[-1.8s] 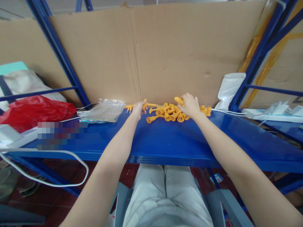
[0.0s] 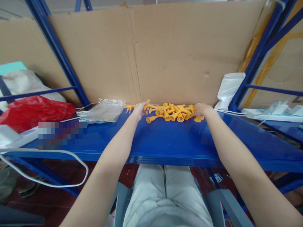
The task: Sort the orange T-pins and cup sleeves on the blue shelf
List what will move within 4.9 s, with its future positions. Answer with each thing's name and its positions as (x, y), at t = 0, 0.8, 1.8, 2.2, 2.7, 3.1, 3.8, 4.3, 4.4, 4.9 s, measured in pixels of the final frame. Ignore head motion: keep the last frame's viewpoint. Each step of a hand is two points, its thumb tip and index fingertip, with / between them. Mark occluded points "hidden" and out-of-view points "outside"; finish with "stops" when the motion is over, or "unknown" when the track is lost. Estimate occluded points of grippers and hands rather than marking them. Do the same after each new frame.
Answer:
orange T-handle corkscrew pin: (148, 105) (156, 107) (170, 103) (171, 102) (141, 98) (134, 108) stops
left hand: (148, 102)/(148, 104) (158, 103)/(156, 107) (169, 117)/(166, 119) (168, 115)/(168, 115) (145, 106)/(147, 106) (138, 111)/(139, 111) (137, 111)/(137, 109) (140, 115)/(141, 115) (140, 115)/(140, 114) (146, 113)/(144, 113)
right hand: (195, 115)/(194, 112) (162, 117)/(154, 110) (168, 111)/(166, 104) (169, 111)/(167, 103) (170, 112)/(168, 104) (170, 112)/(168, 105) (169, 113)/(167, 106) (169, 114)/(167, 109) (169, 115)/(167, 110) (169, 121)/(166, 116)

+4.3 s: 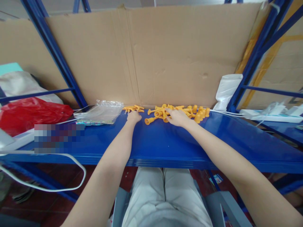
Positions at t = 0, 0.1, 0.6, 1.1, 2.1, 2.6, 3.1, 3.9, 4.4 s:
orange T-handle corkscrew pin: hidden hidden hidden hidden (155, 107) (162, 104) (155, 102) (157, 102) (157, 101)
orange cup sleeve: hidden hidden hidden hidden (164, 118) (162, 118) (164, 114) (170, 107) (173, 102)
left hand: (139, 116)/(139, 116) (139, 117)/(138, 115) (144, 114)/(143, 114) (154, 120)/(152, 121) (154, 112)/(154, 113) (165, 112)/(165, 113) (164, 104)/(163, 107) (157, 101)/(156, 105) (158, 100)/(155, 104)
right hand: (168, 116)/(166, 110) (168, 116)/(166, 111) (168, 122)/(165, 118) (167, 123)/(162, 116) (164, 121)/(159, 115) (164, 116)/(162, 113) (161, 116)/(161, 112) (168, 109)/(166, 105) (170, 101)/(171, 98)

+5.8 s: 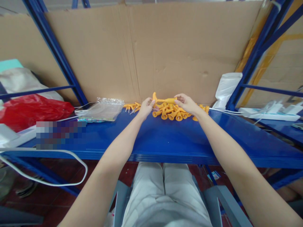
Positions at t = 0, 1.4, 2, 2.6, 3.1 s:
orange T-handle corkscrew pin: (156, 100) (149, 102) (150, 101) (161, 104) (172, 99)
orange cup sleeve: (171, 101) (176, 106) (173, 108) stops
left hand: (157, 99)/(154, 101) (150, 98)/(148, 101) (150, 100)/(149, 101) (161, 103)/(160, 102) (167, 113)/(165, 114)
right hand: (172, 101)/(173, 99) (177, 109)/(174, 106) (173, 111)/(172, 106) (160, 112)/(161, 111) (166, 103)/(165, 104)

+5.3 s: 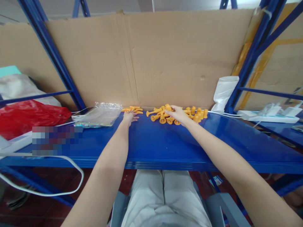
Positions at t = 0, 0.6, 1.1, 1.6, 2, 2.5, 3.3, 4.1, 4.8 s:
orange cup sleeve: (168, 108) (172, 106) (201, 103) (204, 121) (205, 119) stops
orange T-handle corkscrew pin: hidden hidden hidden hidden hidden hidden (161, 114) (159, 108) (156, 106)
orange cup sleeve: hidden hidden hidden hidden hidden hidden (168, 116) (173, 109) (170, 106)
left hand: (135, 113)/(136, 110) (133, 112)/(136, 108) (136, 112)/(133, 108) (139, 112)/(139, 108) (158, 118)/(158, 117) (161, 120)/(161, 122) (162, 116)/(162, 114) (159, 110)/(158, 110) (157, 108)/(154, 107)
right hand: (164, 111)/(164, 110) (167, 108)/(171, 111) (197, 107)/(200, 105) (197, 117)/(202, 118) (201, 110)/(203, 109) (166, 118)/(165, 117) (166, 117)/(166, 114) (174, 111)/(172, 109) (172, 101)/(170, 104)

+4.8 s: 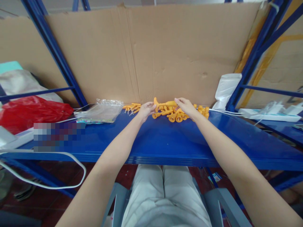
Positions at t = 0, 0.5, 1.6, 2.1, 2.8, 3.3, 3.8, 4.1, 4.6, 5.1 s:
orange cup sleeve: (171, 103) (170, 103) (170, 103) (173, 107) (172, 106) (171, 106) (172, 107) (174, 109) stops
left hand: (158, 105)/(155, 104) (158, 103)/(155, 103) (157, 104)/(155, 103) (159, 107)/(159, 104) (160, 106)/(158, 104) (158, 104)/(157, 106) (159, 105)/(157, 106) (161, 107)/(159, 105) (161, 108)/(159, 108) (160, 109)/(159, 110)
right hand: (173, 98)/(171, 102) (172, 103)/(170, 100) (172, 107)/(170, 103) (173, 109)/(171, 106) (172, 108)/(170, 105) (171, 108)/(170, 105) (173, 109)/(170, 105) (172, 112)/(170, 109) (172, 113)/(168, 110) (171, 113)/(169, 111)

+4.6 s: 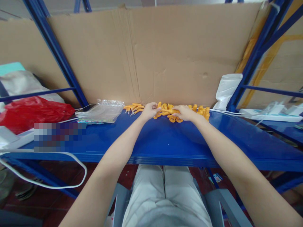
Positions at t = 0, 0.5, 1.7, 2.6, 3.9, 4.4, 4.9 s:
orange T-handle corkscrew pin: (160, 107) (158, 109) (163, 110) (164, 110) (156, 103) (154, 101) (153, 103)
orange cup sleeve: (174, 111) (173, 112) (175, 111) (175, 112) (172, 104) (171, 101) (179, 105)
left hand: (161, 109)/(159, 108) (161, 109)/(159, 110) (164, 108)/(163, 109) (166, 109)/(163, 109) (158, 102)/(158, 103) (157, 100)/(156, 101) (153, 101)/(153, 103)
right hand: (172, 114)/(169, 110) (172, 114)/(170, 111) (176, 112)/(176, 111) (175, 114)/(175, 114) (173, 105)/(170, 100) (173, 103)/(172, 100) (181, 108)/(179, 103)

